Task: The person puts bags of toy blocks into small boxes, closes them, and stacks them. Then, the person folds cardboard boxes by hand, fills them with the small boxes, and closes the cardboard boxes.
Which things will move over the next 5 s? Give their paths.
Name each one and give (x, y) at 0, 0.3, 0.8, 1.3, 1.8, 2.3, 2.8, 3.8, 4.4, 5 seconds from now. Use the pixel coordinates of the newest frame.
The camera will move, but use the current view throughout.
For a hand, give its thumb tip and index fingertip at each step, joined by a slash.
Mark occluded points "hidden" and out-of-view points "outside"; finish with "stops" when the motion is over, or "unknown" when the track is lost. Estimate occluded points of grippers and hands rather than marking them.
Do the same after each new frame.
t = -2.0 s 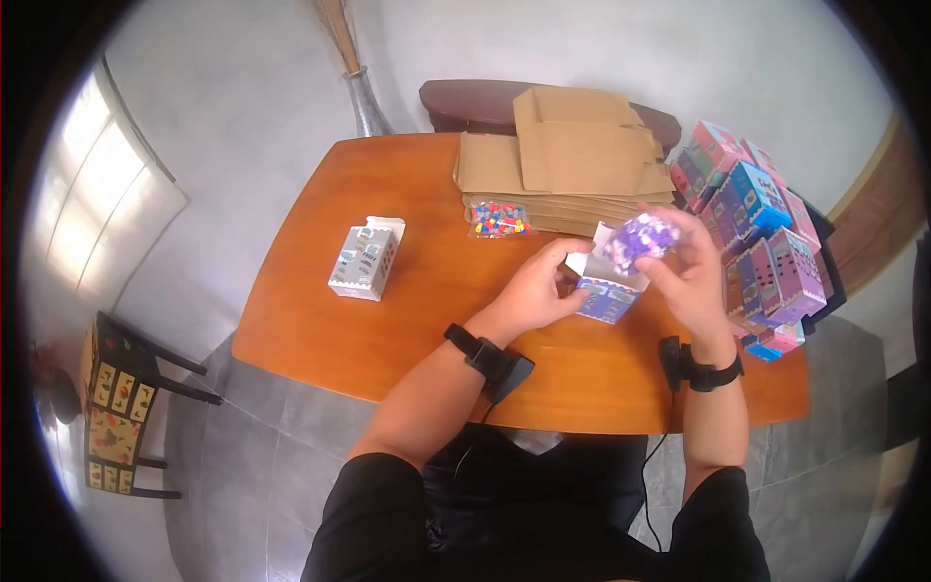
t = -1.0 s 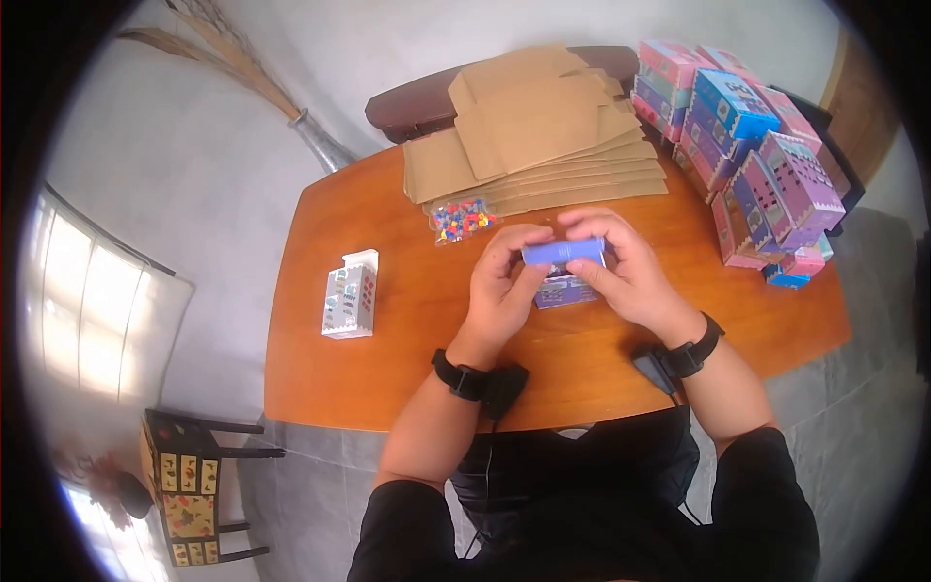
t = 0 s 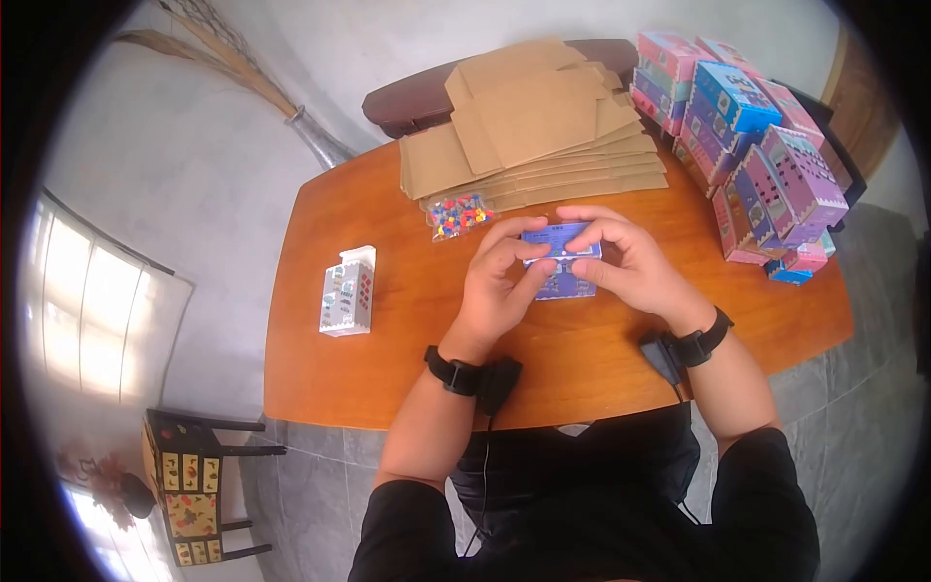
indigo toy box: (561, 263) (551, 252) (898, 237) (819, 249) (814, 255) stops
white-gray toy box: (348, 295) (348, 295) (348, 295) (348, 295) (348, 295) (348, 295) (445, 252) (564, 271) (502, 264) (566, 258)
bag of multicolored blocks: (458, 215) (458, 215) (458, 215) (458, 215) (458, 215) (458, 215) (458, 215) (458, 215) (437, 217) (626, 135)
left hand: (550, 269)/(549, 246) (536, 251)/(514, 212) (507, 237)/(504, 214) (508, 234)/(504, 218) (496, 228)/(481, 217) (423, 217)/(398, 207) (467, 276)/(401, 216) (556, 283)/(524, 234) (487, 269)/(440, 215) (561, 282)/(537, 219)
right hand: (577, 266)/(575, 253) (575, 280)/(566, 224) (888, 282)/(891, 248) (833, 235)/(826, 235) (648, 208)/(635, 187) (576, 225)/(570, 232) (564, 255)/(544, 240) (601, 234)/(571, 206) (473, 185)/(447, 199) (643, 138)/(625, 124)

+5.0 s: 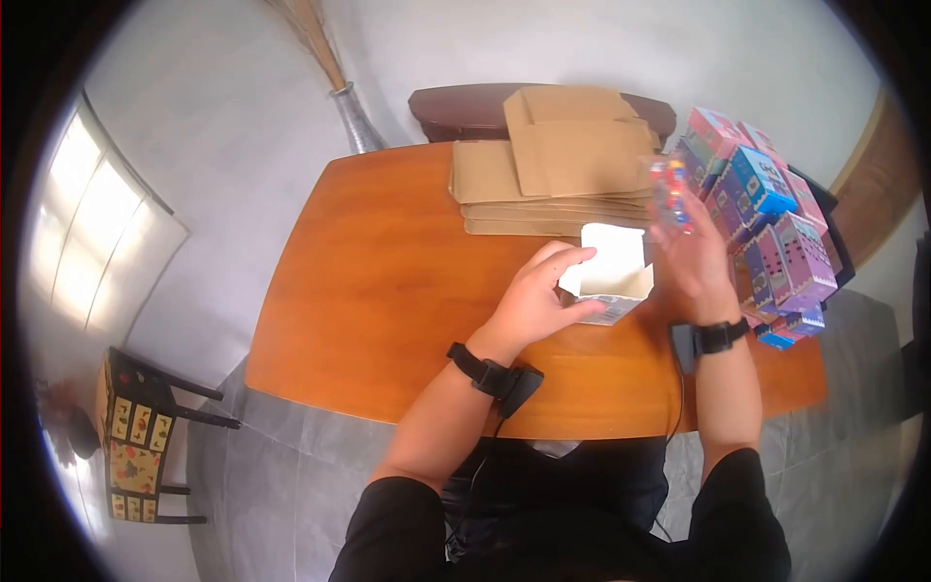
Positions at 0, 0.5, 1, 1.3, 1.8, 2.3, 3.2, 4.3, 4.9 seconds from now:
white-gray toy box: (608, 288) (606, 296) (602, 297) (599, 298) (598, 295) (598, 294) (652, 205) (816, 304) (815, 313)
bag of multicolored blocks: (669, 195) (619, 265) (596, 292) (593, 287) hidden hidden hidden hidden hidden
left hand: (601, 308)/(593, 249) (598, 310)/(593, 253) (568, 264)/(578, 230) (572, 267)/(583, 251) (589, 283)/(593, 264) (591, 290)/(592, 280) (558, 255)/(552, 257) (560, 258)/(555, 257) (552, 249)/(547, 248)
right hand: (689, 202)/(674, 186) (645, 268)/(649, 240) (619, 274)/(612, 237) (622, 273)/(620, 245) (621, 280)/(615, 267) (615, 293)/(611, 267) (689, 227)/(685, 212) (839, 299)/(830, 295) (681, 197)/(682, 191)

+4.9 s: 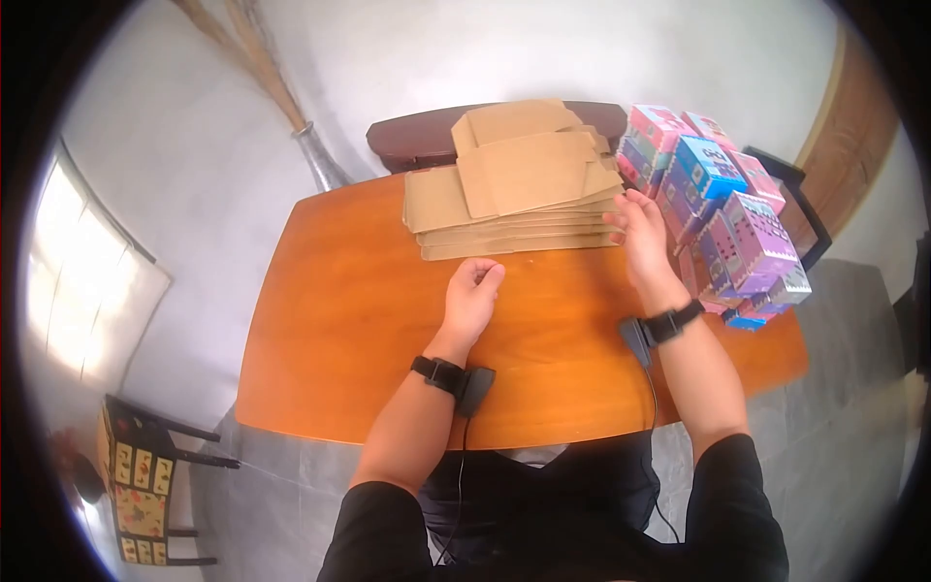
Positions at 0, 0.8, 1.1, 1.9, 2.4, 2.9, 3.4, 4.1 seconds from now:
brown cardboard box: (527, 162) (496, 165) (505, 160) (562, 337) (570, 309) (561, 294) stops
left hand: (500, 266)/(497, 266) (493, 260)/(477, 252) (447, 259)/(424, 240) (526, 317)/(443, 233) (497, 338)/(470, 279) (502, 345)/(471, 285) (467, 340)/(412, 273) (480, 341)/(424, 274)
right hand: (620, 197)/(623, 192) (559, 179)/(561, 178) (585, 175)/(586, 172) (629, 316)/(629, 304) (654, 300)/(629, 241) (603, 338)/(623, 248) (631, 304)/(635, 235) (622, 310)/(654, 228)

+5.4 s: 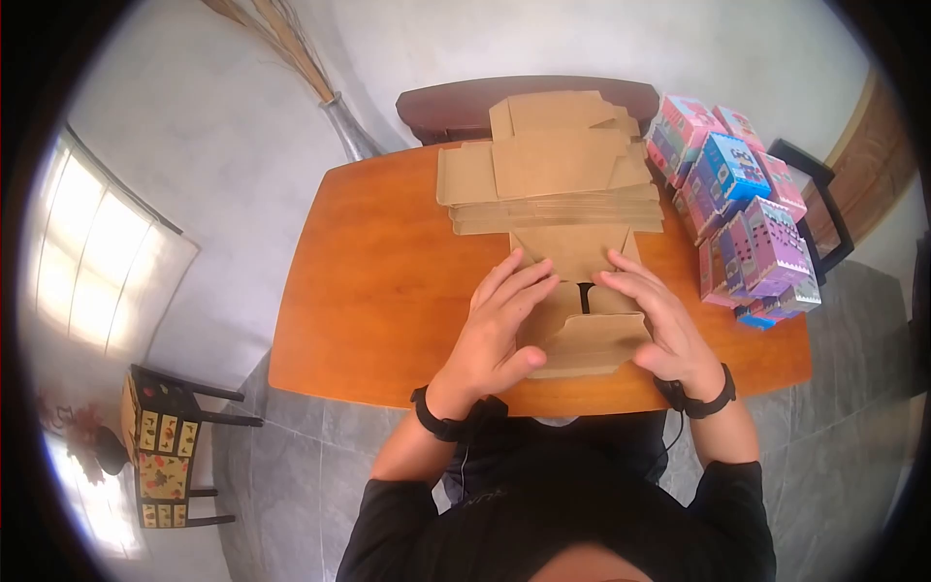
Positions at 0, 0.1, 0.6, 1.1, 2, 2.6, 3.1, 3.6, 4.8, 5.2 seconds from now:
brown cardboard box: (577, 298) (578, 298) (576, 292) (577, 293) (578, 295) (573, 290) (551, 281) (554, 268) (573, 312) (557, 309)
left hand: (553, 353)/(550, 272) (560, 341)/(556, 275) (572, 356)/(569, 286) (569, 355)/(570, 297) (568, 356)/(565, 301) (499, 307)/(507, 269) (474, 330)/(467, 281) (402, 285)/(449, 254) (532, 380)/(481, 264) (505, 336)/(476, 295)
right hand: (643, 370)/(610, 278) (609, 340)/(604, 278) (602, 329)/(606, 291) (616, 337)/(609, 301) (643, 354)/(607, 300) (644, 256)/(624, 231) (608, 324)/(624, 256) (627, 281)/(635, 241) (673, 217)/(611, 215) (631, 235)/(614, 213)

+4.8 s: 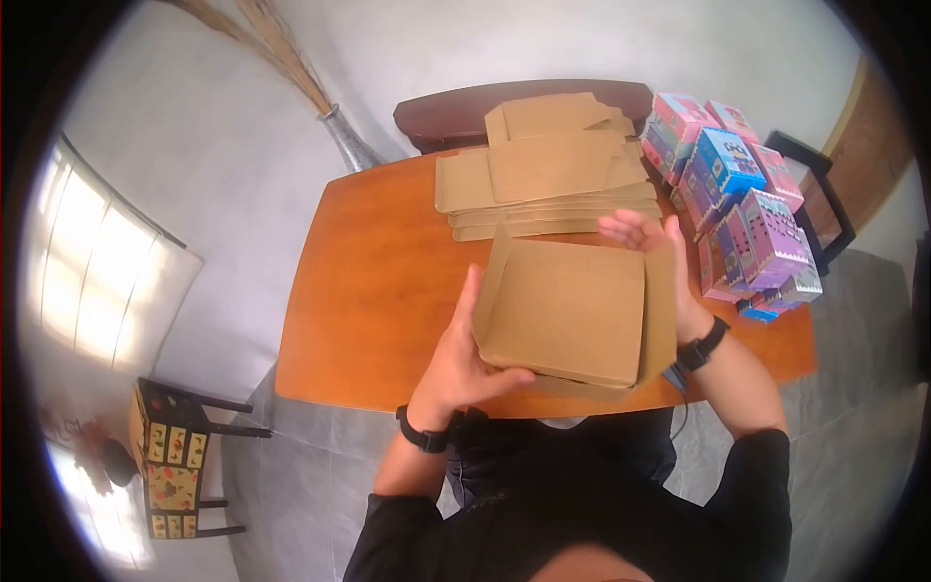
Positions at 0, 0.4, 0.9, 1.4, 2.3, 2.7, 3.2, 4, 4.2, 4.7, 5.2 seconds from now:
brown cardboard box: (570, 311) (554, 310) (550, 293) (569, 307) (577, 305) (579, 307) (576, 308) (567, 325) (560, 321) (577, 289) (571, 285)
pair of lilac toy boxes: (767, 239) (767, 239) (767, 239) (767, 239) (767, 239) (767, 239) (762, 232) (578, 272) (573, 275) (553, 298) (554, 296)
left hand: (533, 381)/(478, 268) (504, 337)/(475, 298) (507, 256)/(483, 213) (509, 295)/(501, 234) (512, 285)/(510, 244) (514, 285)/(513, 242) (511, 286)/(511, 241) (514, 283)/(508, 244) (509, 280)/(503, 245) (527, 283)/(510, 244) (527, 288)/(506, 243)
right hand: (667, 213)/(606, 215) (625, 233)/(609, 212) (625, 262)/(618, 209) (624, 287)/(607, 216) (763, 302)/(827, 296) (738, 297)/(757, 256) (761, 289)/(758, 244) (614, 312)/(622, 240) (599, 309)/(615, 247) (565, 333)/(558, 254) (561, 344)/(561, 267)

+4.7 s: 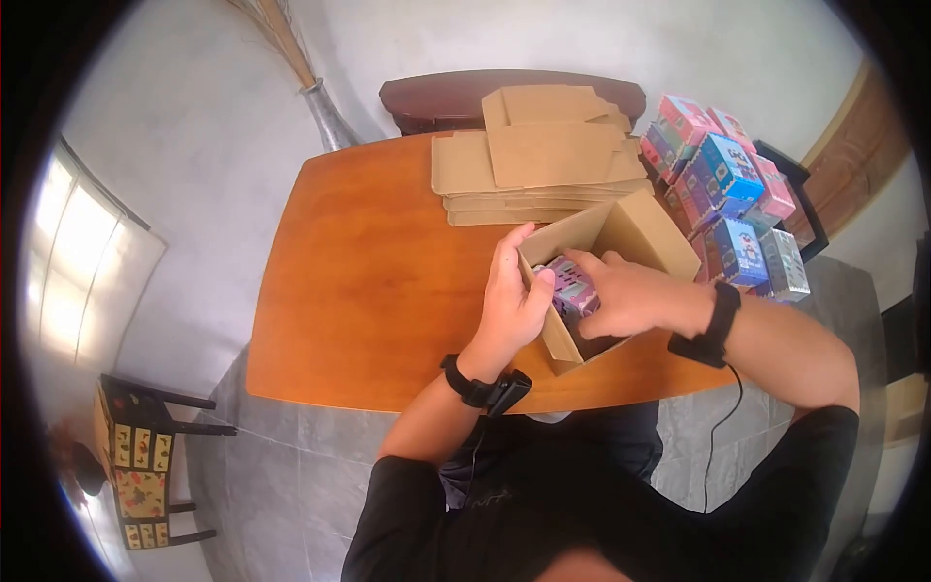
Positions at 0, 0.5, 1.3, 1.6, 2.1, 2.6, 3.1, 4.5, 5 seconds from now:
indigo toy box: hidden hidden hidden hidden hidden (779, 249) (626, 230) hidden (569, 287)
white-gray toy box: (784, 266) (784, 266) (784, 266) (784, 266) (779, 265) (813, 254) (594, 258) (578, 274) (606, 262)
right hand: (588, 324)/(575, 242) (580, 335)/(576, 257) (647, 296)/(658, 229) (820, 274)/(820, 276) (803, 272)/(778, 281) (833, 275)/(818, 247) (613, 298)/(626, 230) (594, 286)/(613, 293) (623, 279)/(631, 235)

